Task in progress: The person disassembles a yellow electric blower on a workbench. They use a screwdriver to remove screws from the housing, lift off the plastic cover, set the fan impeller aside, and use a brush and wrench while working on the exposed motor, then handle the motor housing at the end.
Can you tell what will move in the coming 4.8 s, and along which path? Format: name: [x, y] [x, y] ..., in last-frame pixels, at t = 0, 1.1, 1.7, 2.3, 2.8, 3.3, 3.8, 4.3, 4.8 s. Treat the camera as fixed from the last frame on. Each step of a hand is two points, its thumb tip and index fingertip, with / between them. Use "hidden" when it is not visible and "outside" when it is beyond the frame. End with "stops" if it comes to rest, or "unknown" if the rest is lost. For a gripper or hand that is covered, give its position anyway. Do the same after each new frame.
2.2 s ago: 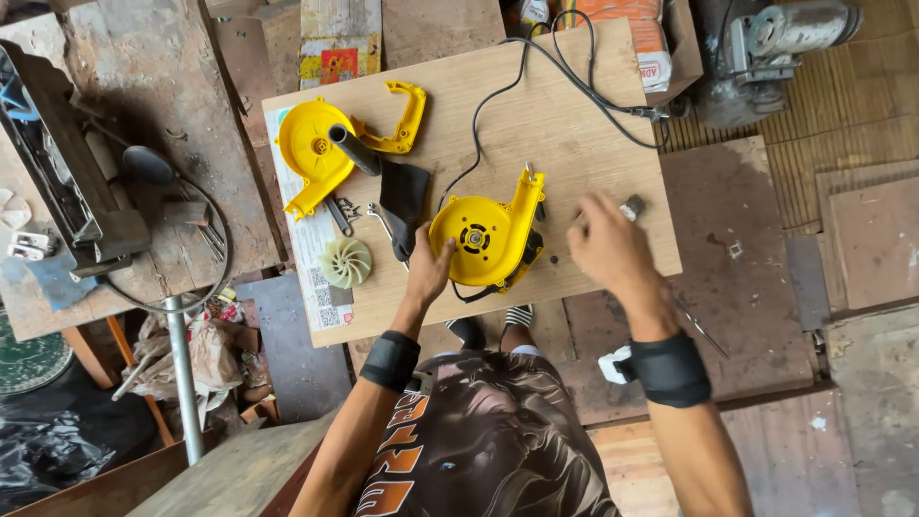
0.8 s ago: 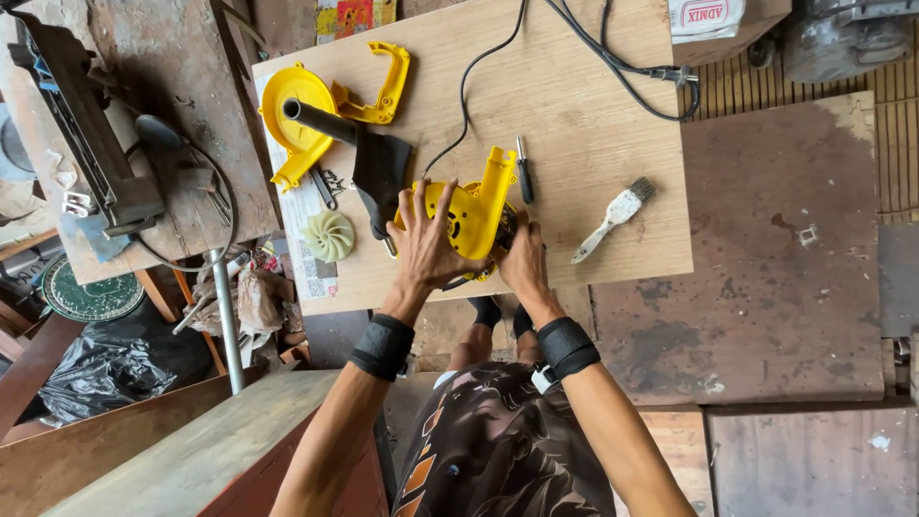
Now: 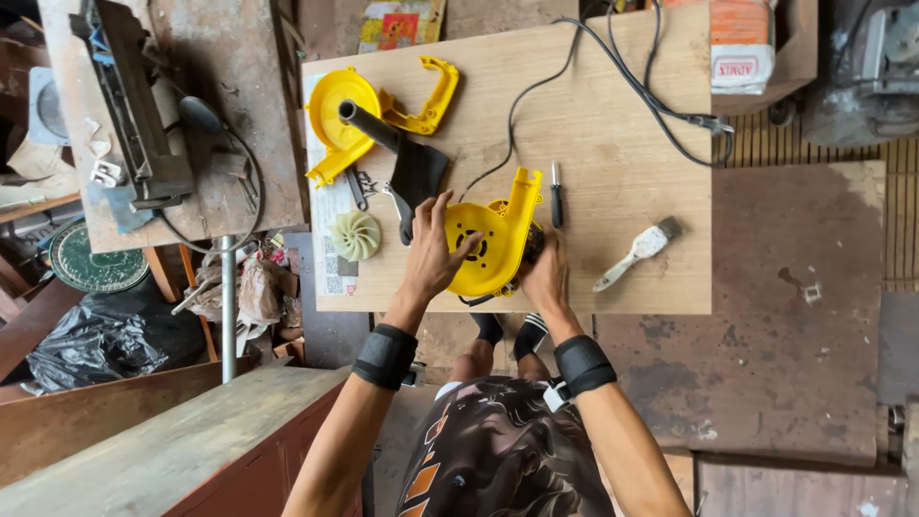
yellow blower casing half with vented motor mount: [485, 247] [482, 243] [473, 241] [473, 252] [473, 257] [452, 198] [400, 216] [359, 264] [308, 274]
yellow motor housing with handle and cord: [526, 254] [523, 256] [523, 247] [520, 263] [505, 233] [500, 256] [487, 249] [460, 268] [460, 268]
left hand: [481, 237]/[448, 190] [439, 212]/[441, 218] [429, 226]/[431, 229] [439, 218]/[438, 218] [457, 215]/[457, 214] [404, 163]/[408, 170] [346, 206]/[354, 213] [315, 270]/[317, 268] [267, 287]/[280, 284]
right hand: [512, 256]/[541, 222] [523, 259]/[545, 230] [512, 262]/[545, 229] [535, 240]/[542, 227] [518, 249]/[527, 253] [506, 250]/[533, 219] [500, 257]/[537, 217] [536, 218]/[540, 212] [371, 242]/[376, 236]

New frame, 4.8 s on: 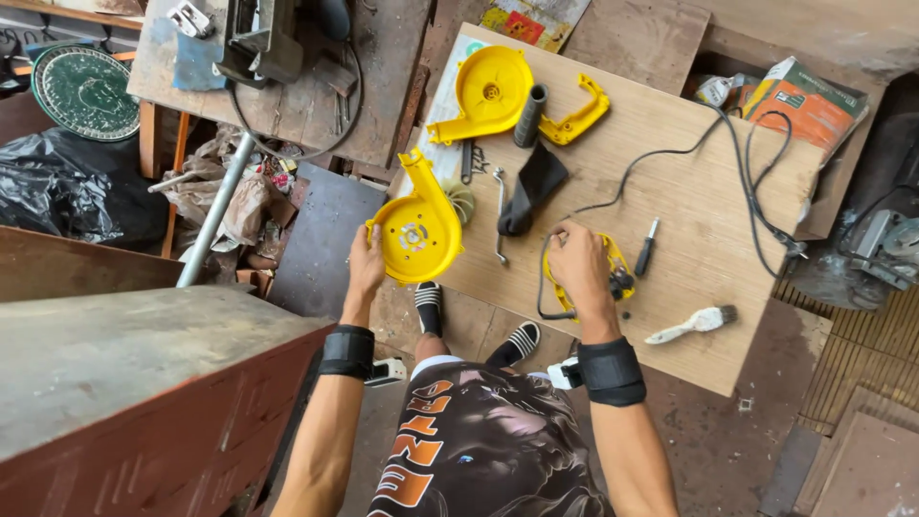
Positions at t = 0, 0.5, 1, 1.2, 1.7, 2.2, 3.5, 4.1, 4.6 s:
yellow blower casing half with vented motor mount: [419, 231] [436, 230] [435, 217] [439, 209] [446, 201] [455, 187] [562, 246] [567, 182] [563, 187]
long wooden-handled screwdriver: hidden hidden hidden hidden hidden hidden hidden [740, 298] [695, 250]
left hand: [376, 225]/[380, 227] [391, 209]/[393, 217] [391, 188]/[394, 199] [393, 179]/[400, 191] [398, 172]/[405, 185] [399, 154]/[405, 161] [528, 217]/[530, 208] [543, 158]/[540, 150] [542, 157]/[541, 146]
right hand: [553, 236]/[553, 233] [483, 184]/[484, 177] [485, 190]/[491, 183] [487, 196]/[494, 190] [486, 168]/[497, 165] [447, 203]/[449, 194] [756, 335]/[811, 329] [769, 248]/[775, 240] [646, 202]/[631, 186]

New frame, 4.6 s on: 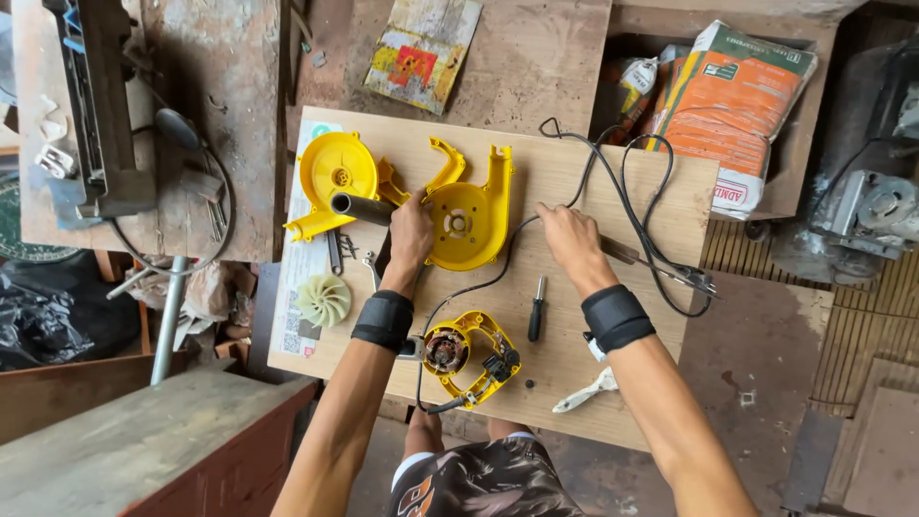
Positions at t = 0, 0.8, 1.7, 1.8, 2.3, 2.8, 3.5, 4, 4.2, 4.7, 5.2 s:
yellow blower casing half with vented motor mount: [467, 221] [473, 251] stops
white-handled paintbrush: [590, 389] [590, 389] [590, 389] [590, 389] [590, 389] [590, 389] [532, 396] [546, 362] [556, 381] [534, 368] [511, 365]
long wooden-handled screwdriver: [632, 257] [570, 274] stops
left hand: [427, 203]/[426, 189] [420, 281]/[421, 245] [457, 369]/[439, 318] [457, 370]/[440, 323] [456, 374]/[439, 324] [429, 394]/[407, 358] [462, 380]/[429, 330] [457, 376]/[437, 329] [458, 376]/[441, 329] [470, 371]/[446, 330] [467, 370]/[443, 332]
right hand: [556, 221]/[540, 204] [534, 285]/[522, 273] [529, 294]/[517, 276] [529, 311]/[521, 295] [566, 408]/[550, 377] [594, 406]/[579, 393] [532, 410]/[551, 412] [549, 370]/[554, 371] [563, 389]/[580, 387] [537, 380]/[553, 375] [519, 370]/[532, 359]

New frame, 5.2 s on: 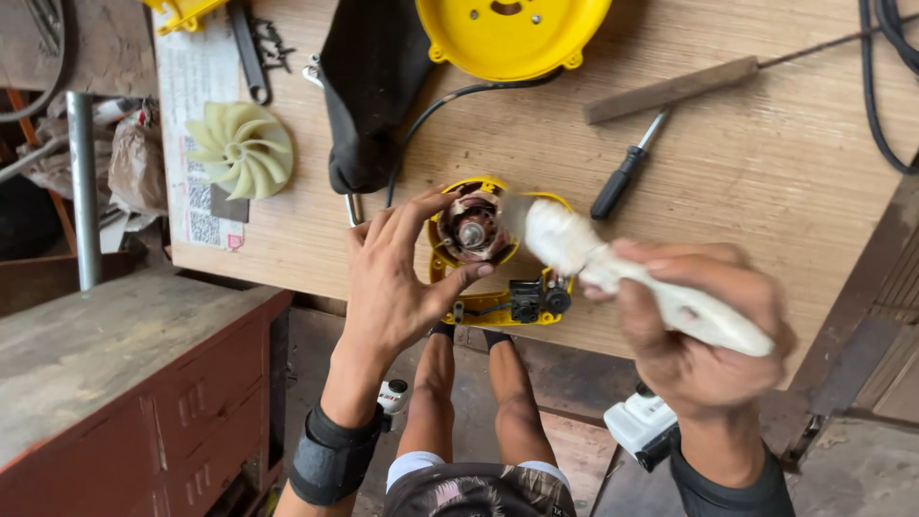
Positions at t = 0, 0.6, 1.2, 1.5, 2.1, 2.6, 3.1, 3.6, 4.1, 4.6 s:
yellow motor housing with handle and cord: [497, 253] [505, 253] [500, 257] [512, 249] [522, 242] [522, 258] [528, 263] [534, 264] [525, 266] [521, 260]
white-handled paintbrush: [625, 273] [603, 244] [605, 286] [465, 317] [486, 386] [438, 396] [395, 321] [413, 347] [506, 369] [576, 355]
left hand: [489, 273]/[443, 199] [492, 279]/[451, 197] [490, 283]/[447, 193] [473, 283]/[429, 190] [489, 285]/[438, 194] [482, 293]/[438, 208] [484, 306]/[446, 204] [485, 304]/[453, 211] [488, 310]/[452, 201] [492, 297]/[457, 187]
right hand: [630, 284]/[664, 257] [598, 268]/[648, 232] [630, 321]/[700, 291] [477, 363]/[506, 346] [515, 396]/[504, 398] [478, 401]/[499, 423] [447, 340]/[483, 381] [478, 358]/[492, 412] [555, 377]/[577, 418] [603, 377]/[633, 367]

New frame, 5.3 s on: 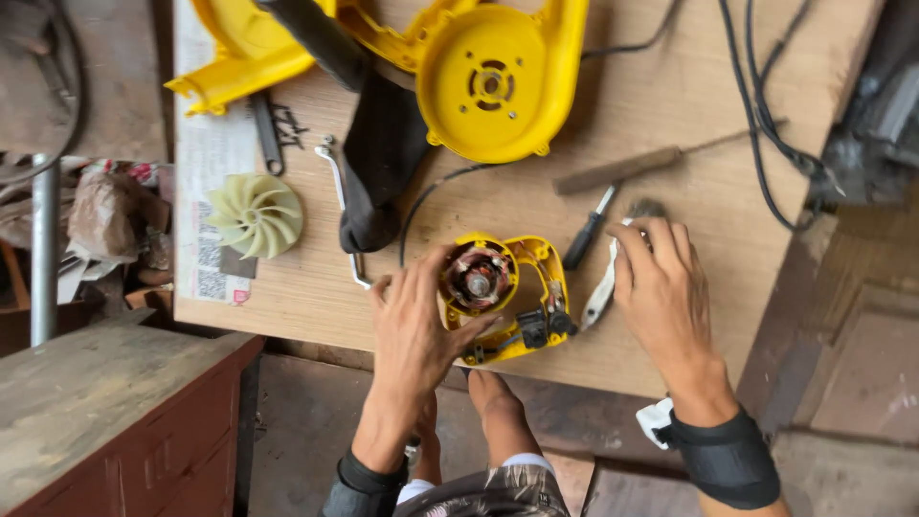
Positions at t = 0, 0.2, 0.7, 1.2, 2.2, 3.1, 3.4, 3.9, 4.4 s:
short black-handled screwdriver: [590, 228] [583, 232] [655, 251] [554, 273] [593, 223] [542, 220] stops
long wooden-handled screwdriver: [656, 161] [656, 161] [656, 161] [656, 161] [656, 161] [694, 207] [688, 344] [607, 347] [600, 355]
left hand: [498, 319]/[447, 239] [498, 314]/[453, 234] [507, 308]/[459, 228] [519, 288]/[476, 229] [517, 304]/[483, 240] [516, 305]/[485, 234] [529, 297]/[495, 226] [521, 276]/[496, 228] [525, 268]/[496, 228]
right hand: [620, 251]/[618, 226] [614, 248]/[571, 219] [624, 264]/[659, 231] [563, 280]/[582, 261] [588, 218]/[617, 184] [664, 210]/[689, 185] [670, 356]/[699, 304] [700, 456]/[649, 351] [670, 447]/[609, 361]

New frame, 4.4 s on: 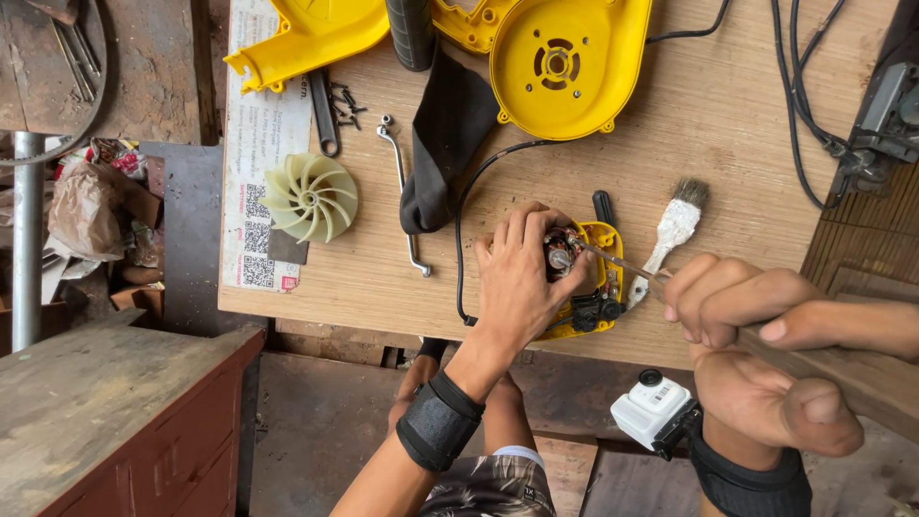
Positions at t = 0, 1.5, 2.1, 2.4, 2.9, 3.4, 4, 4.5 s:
yellow motor housing with handle and cord: [577, 276] [580, 264] [577, 262] [575, 267] [565, 263] [570, 266] [556, 271] [556, 257]
long wooden-handled screwdriver: [732, 323] [826, 332] [728, 340] hidden hidden hidden hidden hidden
left hand: [590, 259]/[558, 221] [587, 245]/[559, 203] [591, 255]/[568, 199] [593, 254]/[567, 195] [578, 247]/[546, 180] [577, 241]/[550, 185] [568, 246]/[539, 177] [577, 247]/[548, 181]
right hand: [846, 396]/[730, 332] outside/[798, 395] [735, 375]/[763, 334] [740, 371]/[729, 329] [692, 297]/[766, 199] [744, 360]/[804, 283] [719, 354]/[696, 269] [687, 348]/[764, 302]

